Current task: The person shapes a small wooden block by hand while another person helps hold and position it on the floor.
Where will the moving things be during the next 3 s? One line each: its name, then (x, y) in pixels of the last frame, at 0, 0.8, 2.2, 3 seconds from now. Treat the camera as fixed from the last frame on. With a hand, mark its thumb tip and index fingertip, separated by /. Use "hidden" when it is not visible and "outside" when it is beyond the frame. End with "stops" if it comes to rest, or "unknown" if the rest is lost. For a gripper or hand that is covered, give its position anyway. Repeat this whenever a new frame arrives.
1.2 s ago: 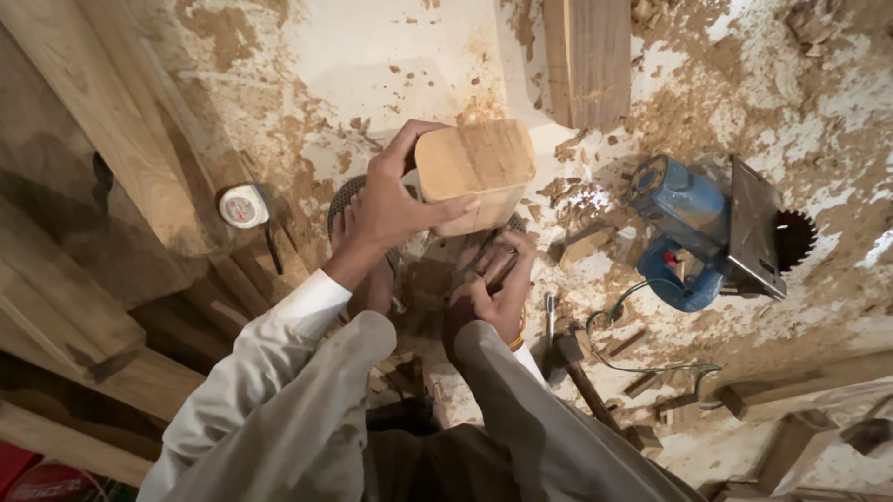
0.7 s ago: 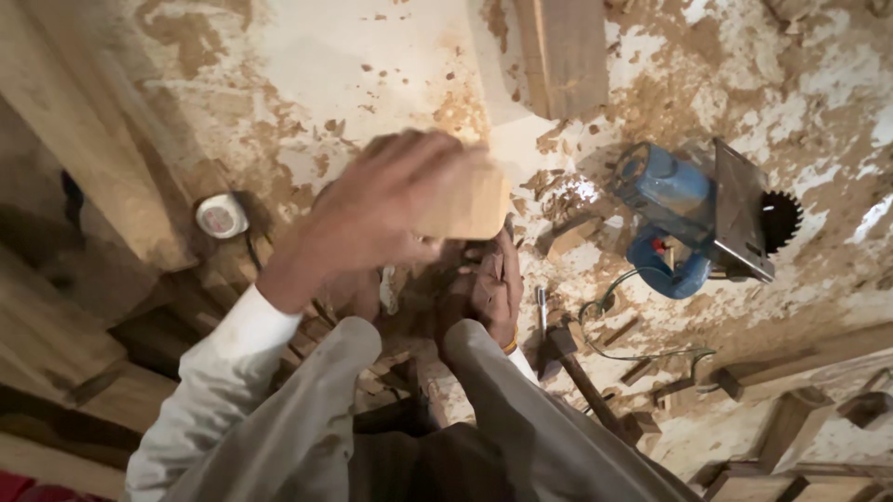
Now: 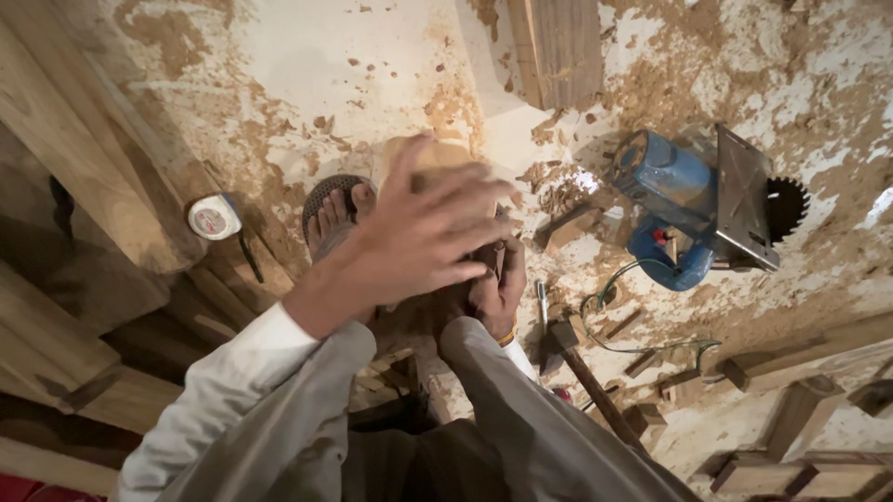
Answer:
small rounded wooden block: (435, 188) (471, 152) (451, 191) (468, 207)
left hand: (477, 272)/(499, 220) (491, 195)/(448, 100) (470, 246)/(503, 216) (467, 269)/(500, 156)

